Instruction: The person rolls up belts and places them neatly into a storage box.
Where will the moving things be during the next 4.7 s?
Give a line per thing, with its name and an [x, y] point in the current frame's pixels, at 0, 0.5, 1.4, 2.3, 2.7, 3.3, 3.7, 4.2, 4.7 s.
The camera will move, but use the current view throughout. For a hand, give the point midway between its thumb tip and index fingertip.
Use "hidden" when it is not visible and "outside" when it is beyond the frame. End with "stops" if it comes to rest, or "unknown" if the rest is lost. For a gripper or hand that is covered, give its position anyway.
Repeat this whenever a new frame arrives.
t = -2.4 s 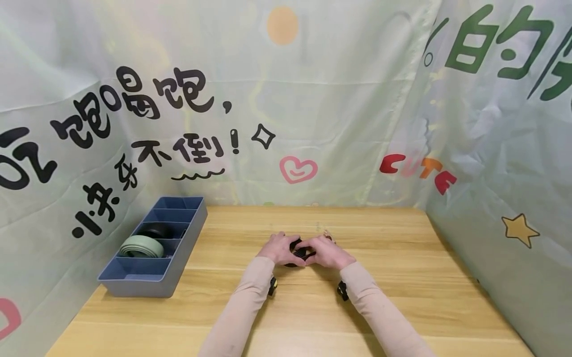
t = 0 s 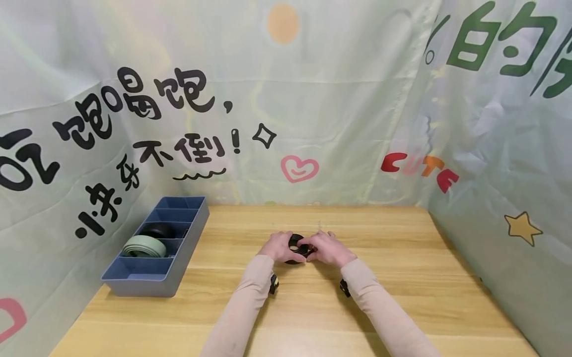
black belt with gold buckle: [300, 249] [302, 249] [301, 246] [302, 239] [303, 236] [299, 234] [290, 232] [263, 233] [224, 232]
left hand: [305, 249] [306, 248] [306, 249] [306, 240] [306, 237] [307, 227] [297, 231] [269, 232] [228, 229]
right hand: [306, 254] [307, 250] [310, 245] [313, 232] [311, 238] [306, 239] [296, 236] [267, 238] [240, 240]

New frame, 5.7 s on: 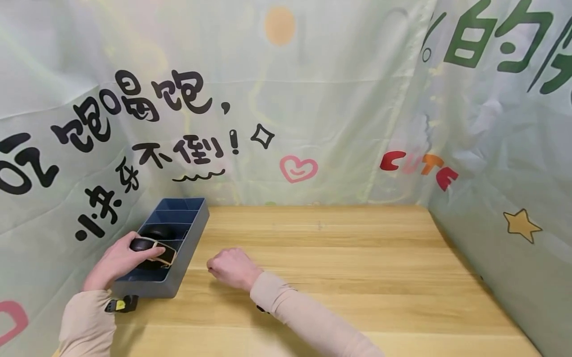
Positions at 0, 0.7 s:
black belt with gold buckle: [153, 253] [145, 264]
right hand: [217, 271] [174, 291]

